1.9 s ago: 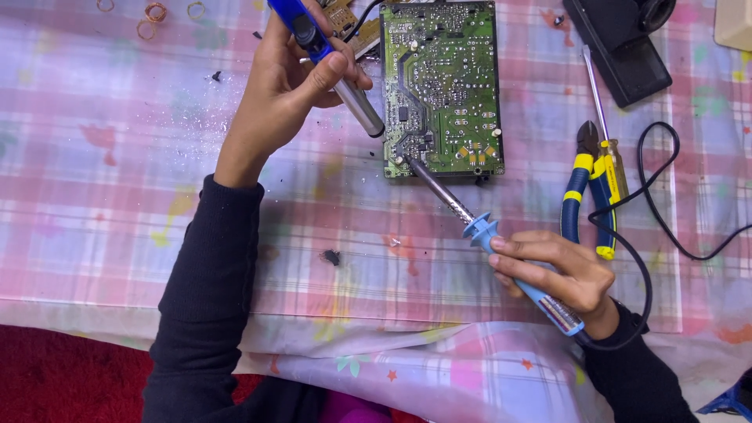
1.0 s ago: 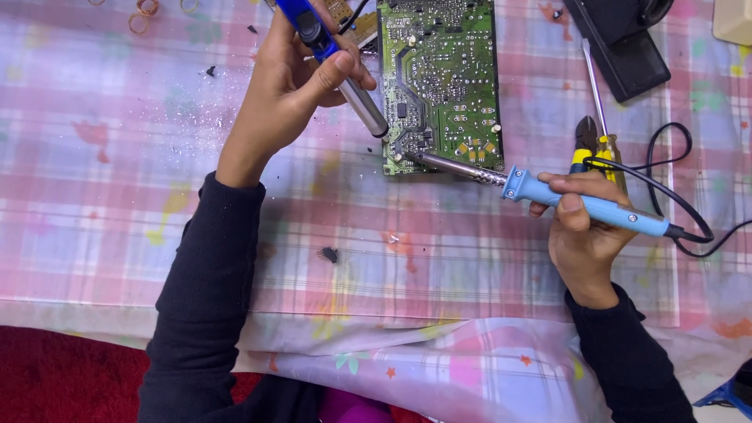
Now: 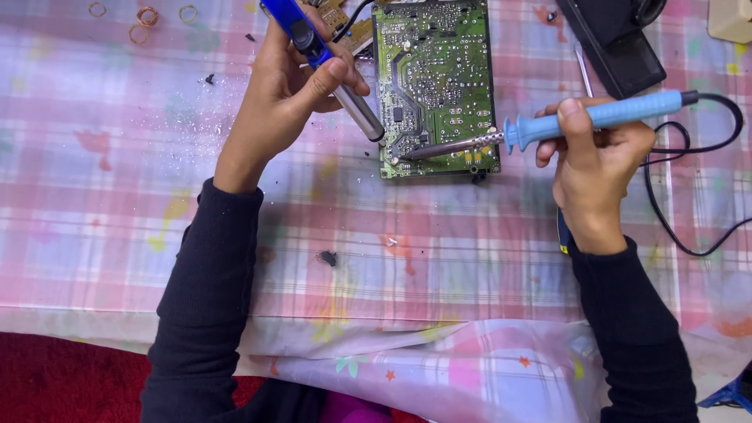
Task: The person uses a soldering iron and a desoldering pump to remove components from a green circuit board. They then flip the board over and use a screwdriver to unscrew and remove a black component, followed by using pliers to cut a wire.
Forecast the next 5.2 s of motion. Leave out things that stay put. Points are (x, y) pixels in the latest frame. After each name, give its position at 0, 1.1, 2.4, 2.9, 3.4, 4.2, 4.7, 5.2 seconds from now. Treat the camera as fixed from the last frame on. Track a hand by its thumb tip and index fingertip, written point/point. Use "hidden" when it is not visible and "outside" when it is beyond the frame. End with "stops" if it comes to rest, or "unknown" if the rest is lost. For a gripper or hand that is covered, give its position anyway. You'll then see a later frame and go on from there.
light blue soldering iron: (541, 128) (542, 127) (544, 130) (541, 131) (538, 147) (527, 177) (534, 170) (537, 150)
blue desoldering pump: (323, 60) (331, 60) (338, 69) (344, 69) stops
left hand: (344, 60)/(327, 41) (353, 65)/(335, 39) (369, 80)/(353, 58) (372, 78)/(354, 59) (372, 74)/(353, 54) stops
right hand: (567, 98)/(552, 126) (574, 106)/(554, 124) (586, 112)/(563, 128) (577, 114)/(562, 128) (561, 134)/(550, 140) (551, 172)/(546, 174) (560, 168)/(552, 165) (566, 137)/(550, 148)

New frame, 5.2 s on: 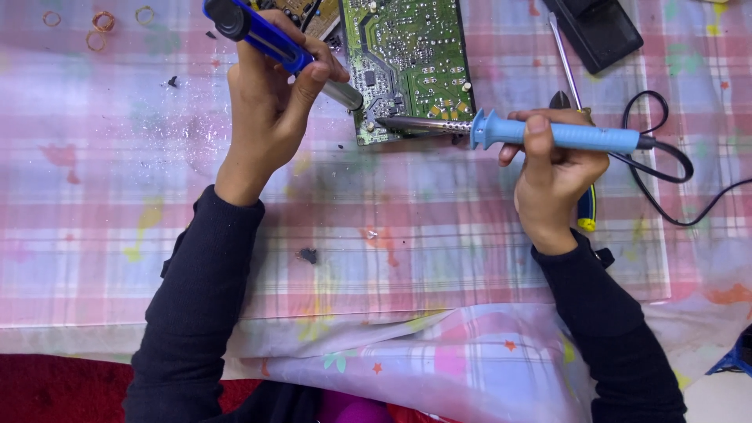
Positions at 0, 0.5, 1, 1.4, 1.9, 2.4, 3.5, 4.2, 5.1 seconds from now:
light blue soldering iron: (510, 132) (513, 83) (511, 87) (518, 91) (514, 92) (512, 106) (482, 185) outside (709, 12)
blue desoldering pump: (291, 56) (291, 56) (291, 54) (289, 52) (289, 53) (289, 53) (291, 52) (290, 51) (284, 101)
left hand: (321, 61)/(299, 43) (322, 63)/(300, 42) (319, 55)/(297, 38) (318, 55)/(295, 36) (318, 55)/(295, 35) (319, 56)/(297, 37) (321, 56)/(298, 36) (324, 61)/(306, 44) (337, 91)/(305, 80)
right hand: (537, 116)/(524, 129) (539, 48)/(522, 77) (545, 55)/(519, 76) (557, 59)/(531, 80) (553, 62)/(529, 85) (537, 81)/(530, 101) (493, 191)/(491, 183) outside (442, 136)/(448, 119)

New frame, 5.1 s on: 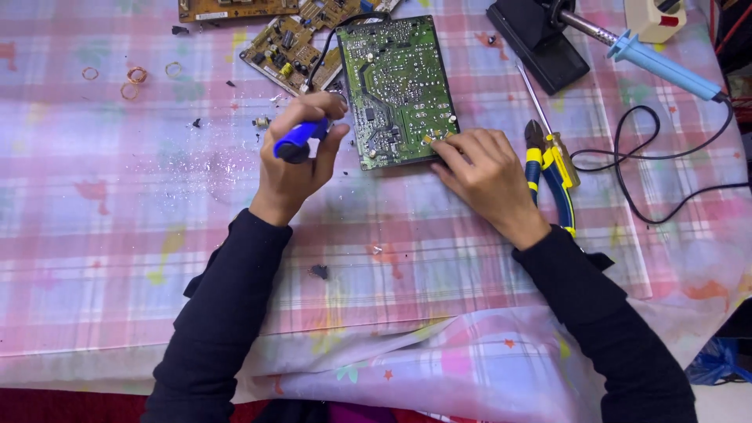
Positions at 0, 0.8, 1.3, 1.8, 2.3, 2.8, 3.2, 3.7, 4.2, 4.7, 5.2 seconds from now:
blue desoldering pump: (308, 132) (259, 112) (273, 112) (293, 107) (331, 119) (340, 112) (310, 100) (302, 105) (267, 109) (297, 117) (301, 109)
green and brown circuit board: (398, 92) (472, 44) (467, 110) (405, 122) (410, 127) (408, 123) (395, 103) stops
yellow-handled screwdriver: (548, 127) (548, 127) (548, 127) (548, 127) (548, 127) (548, 127) (560, 135) (559, 142) (555, 142) (564, 157) (585, 160)
small black electronic component: hidden hidden (532, 122) (438, 176) (446, 178) (411, 178) (384, 157) stops
left hand: (350, 122)/(324, 114) (289, 98)/(271, 98) (304, 100)/(286, 97) (331, 106)/(312, 94) (356, 132)/(343, 113) (368, 128)/(352, 106) (343, 101)/(320, 84) (329, 106)/(304, 90) (280, 104)/(273, 89) (318, 112)/(311, 104) (322, 106)/(322, 100)
right hand: (435, 159)/(439, 144) (533, 90)/(535, 97) (501, 167)/(500, 160) (395, 213)/(379, 189) (442, 65)/(443, 57) (463, 87)/(468, 74) (552, 150)/(552, 138) (585, 180)/(583, 175) (575, 173)/(578, 172) (583, 182)/(579, 161) (585, 176)/(593, 165)

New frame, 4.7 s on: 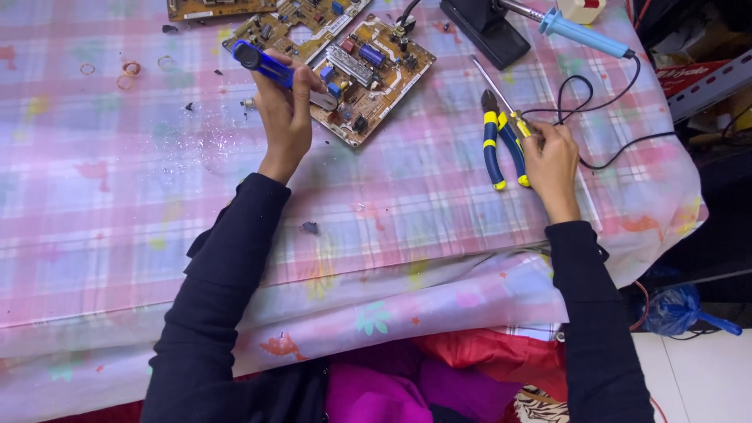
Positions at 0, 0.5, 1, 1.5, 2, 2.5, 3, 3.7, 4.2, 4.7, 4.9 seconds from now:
blue desoldering pump: (283, 74) (285, 67) (269, 63) (266, 61) (266, 60) (279, 83) (293, 75) (272, 68) (263, 65) stops
yellow-handled screwdriver: (512, 113) (523, 104) (453, 84) (434, 91) (435, 121) (455, 131) (410, 159) (398, 139) (408, 133) (405, 147) (412, 154)
small black electronic component: (360, 123) (360, 123) (360, 123) (352, 122) (348, 133) (346, 115) stops
left hand: (300, 68)/(294, 63) (303, 63)/(303, 61) (288, 60)/(287, 57) (280, 58)/(282, 53) (284, 58)/(287, 53) (298, 75)/(293, 68) (314, 72)/(307, 63) (292, 61)/(289, 59) (279, 55)/(276, 56) stops
right hand: (533, 138)/(528, 121) (530, 125)/(537, 118) (459, 100)/(461, 86) (439, 114)/(437, 100) (443, 145)/(443, 129) (463, 151)/(465, 140) (433, 181)/(431, 165) (424, 165)/(417, 145) (426, 154)/(421, 143) (430, 169)/(418, 150) (426, 164)/(416, 160)

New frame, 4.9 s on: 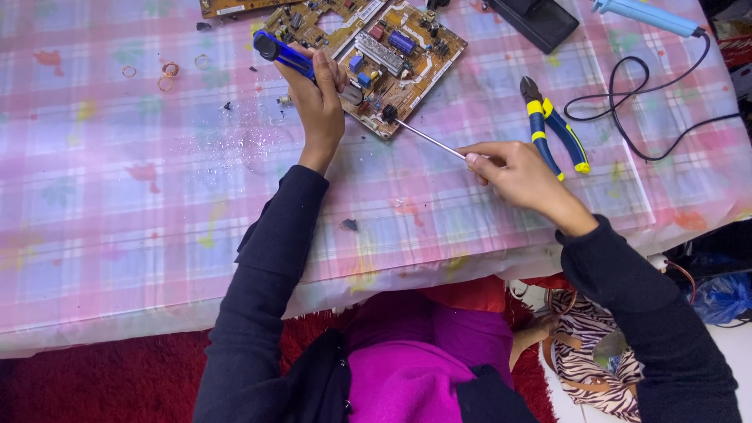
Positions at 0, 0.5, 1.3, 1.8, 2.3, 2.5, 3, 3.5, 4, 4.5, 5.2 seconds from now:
yellow-handled screwdriver: (463, 156) (470, 140) (468, 138) (474, 138) (468, 125) (466, 126) (467, 132) (463, 129) (462, 137) (455, 142) (456, 140)
left hand: (323, 55)/(318, 56) (311, 50)/(307, 46) (317, 51)/(312, 46) (314, 50)/(310, 47) (321, 50)/(315, 47) (317, 52)/(313, 49) (315, 51)/(311, 49) (314, 48)/(310, 47) (311, 49)/(307, 46) stops
right hand: (470, 160)/(458, 154) (482, 154)/(474, 136) (476, 145)/(469, 137) (483, 151)/(477, 132) (478, 138)/(469, 123) (473, 129)/(466, 127) (504, 129)/(469, 126) (473, 139)/(464, 125) (467, 140)/(466, 147) (465, 154)/(455, 135) (466, 150)/(454, 134)

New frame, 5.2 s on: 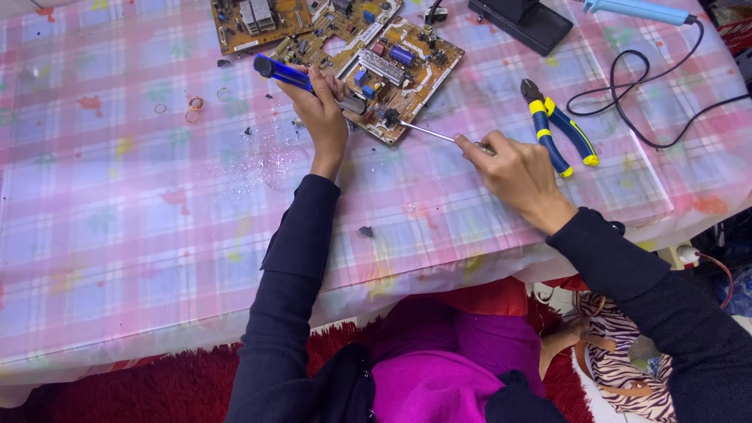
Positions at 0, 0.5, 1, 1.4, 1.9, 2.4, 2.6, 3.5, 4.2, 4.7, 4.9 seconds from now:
yellow-handled screwdriver: (459, 142) (455, 162) (466, 128) (439, 148) (469, 136) (473, 97) (466, 84) (453, 68) (453, 66) (472, 90) (473, 95)
small black electronic component: (391, 116) (392, 114) (395, 114) (398, 112) (422, 91) stops
right hand: (469, 151)/(457, 137) (462, 160)/(447, 156) (464, 150)/(463, 130) (444, 160)/(441, 145) (472, 147)/(472, 135) (475, 107)/(479, 96) (444, 78)/(441, 69) (462, 73)/(453, 71) (456, 82)/(451, 67) (477, 98)/(470, 81) (479, 103)/(472, 86)

